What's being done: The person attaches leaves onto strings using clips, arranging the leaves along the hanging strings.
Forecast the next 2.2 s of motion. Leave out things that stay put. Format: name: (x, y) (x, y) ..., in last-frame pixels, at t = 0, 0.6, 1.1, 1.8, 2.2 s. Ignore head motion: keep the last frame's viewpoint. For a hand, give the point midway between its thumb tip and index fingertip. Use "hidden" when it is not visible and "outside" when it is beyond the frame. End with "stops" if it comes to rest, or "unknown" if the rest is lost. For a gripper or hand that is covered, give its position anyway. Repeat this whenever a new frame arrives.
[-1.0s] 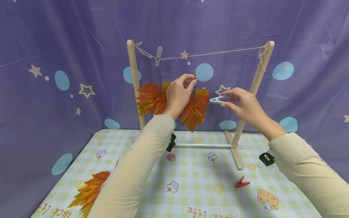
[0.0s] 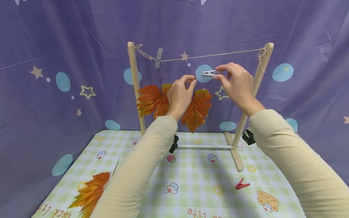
gray clothespin: (209, 73) (210, 60) (207, 52) (202, 60) (202, 64)
right hand: (211, 72) (212, 57) (209, 49) (204, 56) (202, 58)

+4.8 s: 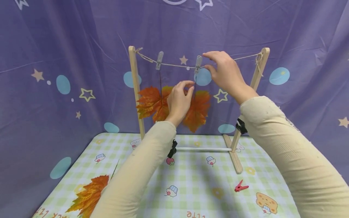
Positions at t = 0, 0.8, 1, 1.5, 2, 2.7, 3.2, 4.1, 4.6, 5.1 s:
orange maple leaf: (91, 196) (91, 196) (91, 196) (91, 196) (91, 196) (91, 196) (91, 196) (91, 196) (91, 196) (110, 193)
left hand: (191, 84) (189, 91) (188, 94) (185, 100) (162, 117) (145, 137) (135, 146) (121, 159) (115, 163) (114, 165)
right hand: (200, 61) (211, 80) (212, 87) (221, 108) (230, 125) (236, 146) (239, 156) (239, 172) (238, 180) (238, 184)

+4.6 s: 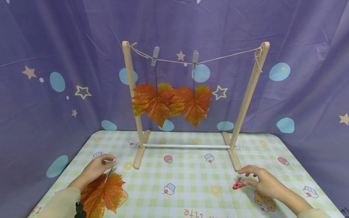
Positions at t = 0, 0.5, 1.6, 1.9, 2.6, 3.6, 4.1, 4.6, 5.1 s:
orange maple leaf: (104, 193) (104, 193) (105, 191) (106, 191) (108, 190) hidden (131, 172) (148, 166) (163, 163)
left hand: (112, 161) (111, 163) (110, 164) (110, 164) (114, 157) (128, 146) (140, 143) (151, 138) (165, 137)
right hand: (236, 178) (236, 182) (234, 184) stops

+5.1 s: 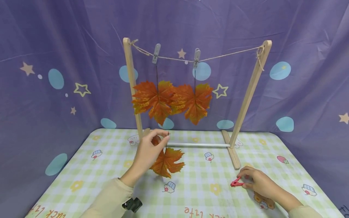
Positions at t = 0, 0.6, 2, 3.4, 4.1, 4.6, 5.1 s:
orange maple leaf: (166, 161) (188, 150) (217, 132) (216, 114) (219, 113) stops
red clothespin: (237, 182) (237, 182) (235, 181) (238, 157) (237, 137) (238, 120) (236, 101)
left hand: (166, 136) (185, 127) (222, 107) (219, 88) (220, 86) (220, 85) (221, 83)
right hand: (235, 183) (235, 183) (233, 183) (236, 155) (237, 136) (237, 118) (237, 99)

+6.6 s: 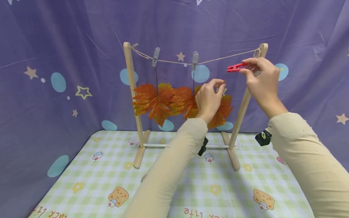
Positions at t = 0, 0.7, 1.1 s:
red clothespin: (236, 68) (238, 53) (235, 53)
right hand: (238, 63) (241, 46) (236, 45)

